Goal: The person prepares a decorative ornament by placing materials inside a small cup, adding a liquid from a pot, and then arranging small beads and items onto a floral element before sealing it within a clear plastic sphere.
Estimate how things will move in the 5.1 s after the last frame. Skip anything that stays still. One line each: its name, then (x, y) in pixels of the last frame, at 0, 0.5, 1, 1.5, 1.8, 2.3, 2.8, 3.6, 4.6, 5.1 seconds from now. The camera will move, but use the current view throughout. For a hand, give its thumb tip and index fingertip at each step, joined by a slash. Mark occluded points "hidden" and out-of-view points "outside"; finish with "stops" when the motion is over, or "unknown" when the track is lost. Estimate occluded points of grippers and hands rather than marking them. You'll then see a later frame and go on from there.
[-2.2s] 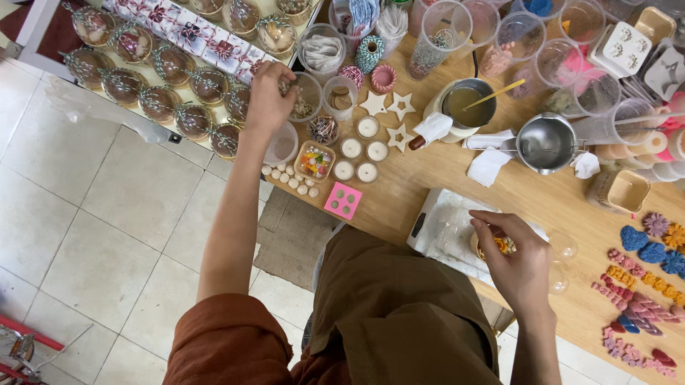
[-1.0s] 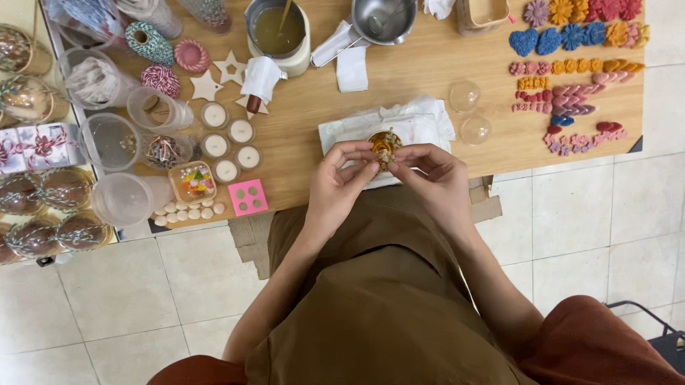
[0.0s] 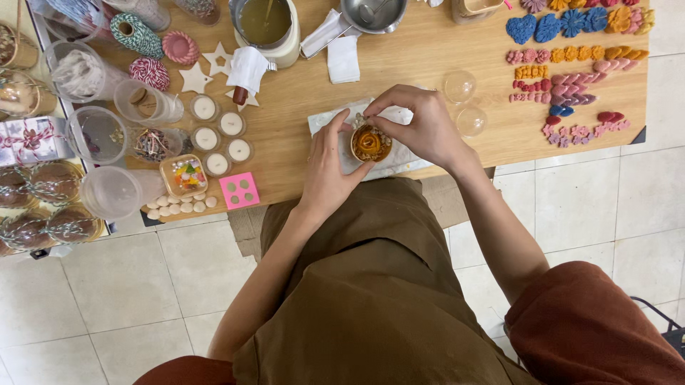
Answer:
dried white flower sprig: (360, 120) (357, 126) (354, 130) (364, 127) (361, 131) (357, 136) hidden hidden hidden hidden
dried white flower sprig: hidden hidden hidden hidden hidden hidden hidden hidden (71, 142) (65, 127)
left hand: (372, 163)/(346, 110) (370, 164)/(352, 115) (369, 162)/(350, 121) (370, 164)/(355, 136) (364, 154)/(351, 137) (353, 147)/(348, 136) (355, 148)/(354, 140) (89, 169)/(83, 161) (59, 145)/(57, 136) (41, 135)/(35, 125)
right hand: (376, 122)/(372, 112) (371, 126)/(368, 118) (367, 127)/(364, 119) (376, 123)/(373, 112) (377, 130)/(370, 120) (369, 137)/(364, 125) (374, 116)/(371, 107) (331, 126)/(324, 122) (311, 134)/(306, 131) (286, 143)/(275, 129)

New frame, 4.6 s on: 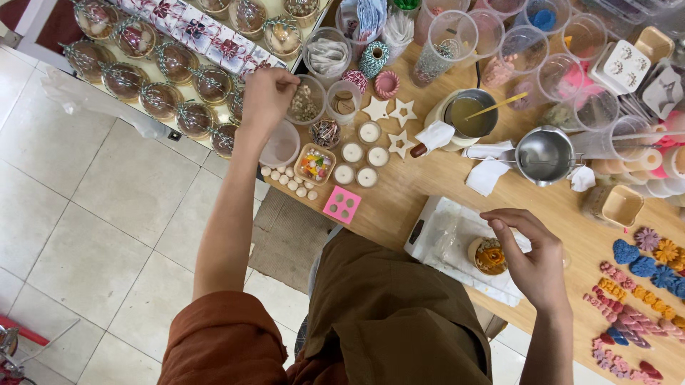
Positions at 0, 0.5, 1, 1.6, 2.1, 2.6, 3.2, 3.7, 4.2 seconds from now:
dried white flower sprig: (301, 90) (319, 84) (465, 187) (472, 221) (467, 220) (466, 223) (481, 233) (546, 280) (541, 292)
left hand: (293, 86)/(297, 81) (304, 78)/(305, 69) (439, 179)/(443, 169) (462, 209)/(465, 203) (453, 211)/(457, 205) (452, 214)/(456, 207) (467, 225)/(468, 215) (527, 272)/(531, 255) (509, 276)/(514, 257)
right hand: (495, 224)/(488, 217) (477, 217)/(475, 201) (472, 206)/(478, 187) (553, 295)/(557, 285) (517, 282)/(525, 273) (501, 270)/(516, 262) (504, 273)/(518, 270) (541, 292)/(550, 277) (544, 300)/(550, 290)

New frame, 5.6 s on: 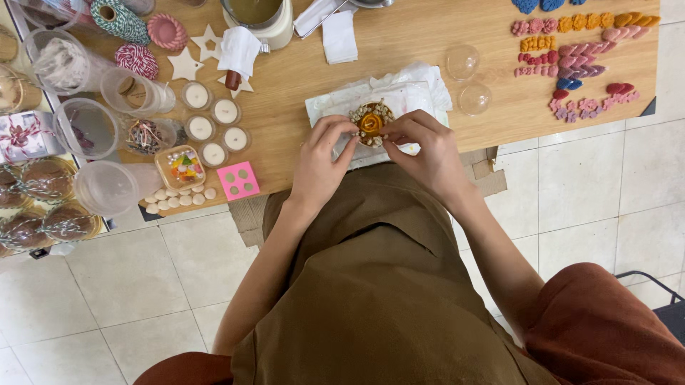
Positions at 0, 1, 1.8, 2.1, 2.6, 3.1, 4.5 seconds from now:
dried white flower sprig: (377, 139) (362, 139) hidden hidden hidden hidden hidden
left hand: (356, 140)/(353, 129) (356, 140)/(353, 128) (334, 163)/(332, 144) (223, 181)/(203, 163) outside (106, 154)/(112, 152) (225, 171)/(193, 153)
right hand: (388, 142)/(383, 130) (369, 147)/(373, 139) (398, 133)/(401, 130) (373, 134)/(374, 130) (313, 148)/(315, 138) (281, 163)/(278, 153) (320, 176)/(300, 139)

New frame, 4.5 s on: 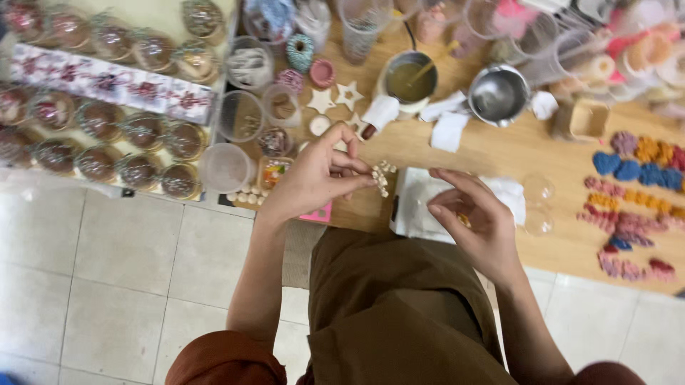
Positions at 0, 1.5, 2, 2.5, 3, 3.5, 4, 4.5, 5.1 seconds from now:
dried white flower sprig: (382, 176) (486, 211) (472, 207) (469, 212) (470, 210) (468, 211) (466, 211) hidden hidden
left hand: (369, 178)/(352, 154) (451, 214)/(467, 209) (454, 217)/(463, 207) (459, 218)/(466, 206) (470, 232)/(463, 190) (471, 224)/(470, 164) (469, 221)/(472, 167) (466, 224)/(466, 167) (457, 228)/(460, 168)
right hand: (435, 214)/(436, 180) (494, 218)/(496, 207) (480, 216)/(484, 206) (480, 216)/(485, 203) (483, 218)/(491, 207) (482, 215)/(485, 204) (484, 212)/(488, 202) (474, 217)/(480, 205) (463, 210)/(469, 202)

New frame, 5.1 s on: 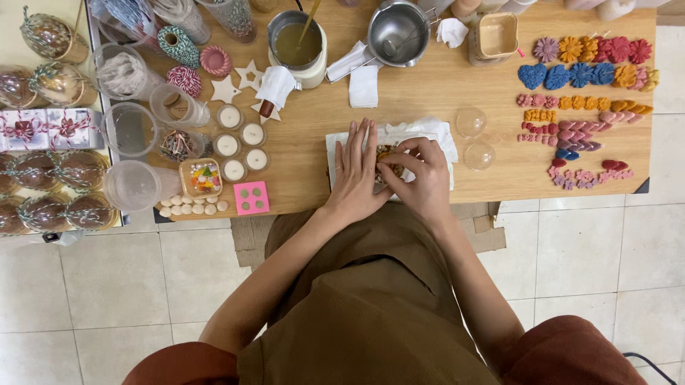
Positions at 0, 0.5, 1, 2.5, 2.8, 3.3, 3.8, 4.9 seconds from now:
round kraft paper tag: hidden hidden hidden hidden hidden hidden (394, 230) (391, 160)
left hand: (394, 185)/(372, 125) (395, 189)/(382, 131) (397, 199)/(367, 131) (158, 107)/(157, 103) (154, 101)/(150, 97) (147, 105)/(142, 101) (348, 225)/(373, 226) (386, 181)/(381, 176)
right hand: (384, 167)/(386, 157) (386, 170)/(389, 162) (380, 166)/(382, 157) (330, 163)/(326, 154) (333, 164)/(328, 155) (337, 164)/(333, 155) (404, 200)/(396, 195) (404, 159)/(407, 150)

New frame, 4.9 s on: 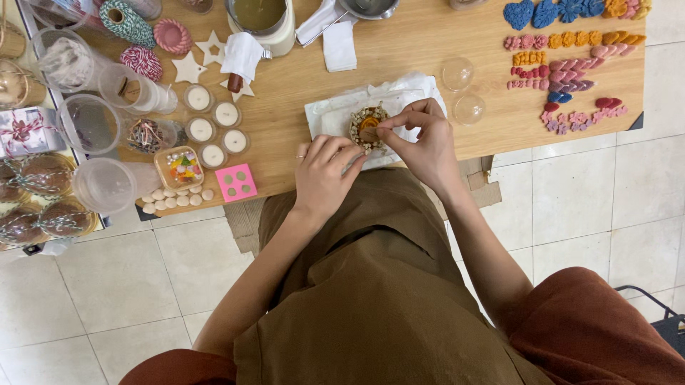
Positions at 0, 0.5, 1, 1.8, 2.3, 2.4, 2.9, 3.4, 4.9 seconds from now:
clear plastic dome: (457, 74) (457, 74) (457, 74) (457, 74) (446, 78) (447, 78) (414, 157) (389, 141) (378, 127)
left hand: (365, 157)/(359, 153) (362, 157)/(360, 154) (363, 155)/(360, 152) (364, 154)/(358, 138) (367, 158)/(348, 123) (371, 160)/(346, 113) (367, 159)/(343, 100) (360, 159)/(341, 104) (365, 157)/(347, 122)
right hand: (381, 132)/(383, 123) (379, 135)/(378, 124) (380, 135)/(380, 124) (468, 81)/(474, 70) (445, 97)/(455, 56) (446, 90)/(456, 52) (409, 168)/(431, 126) (382, 158)/(399, 119) (373, 138)/(383, 97)

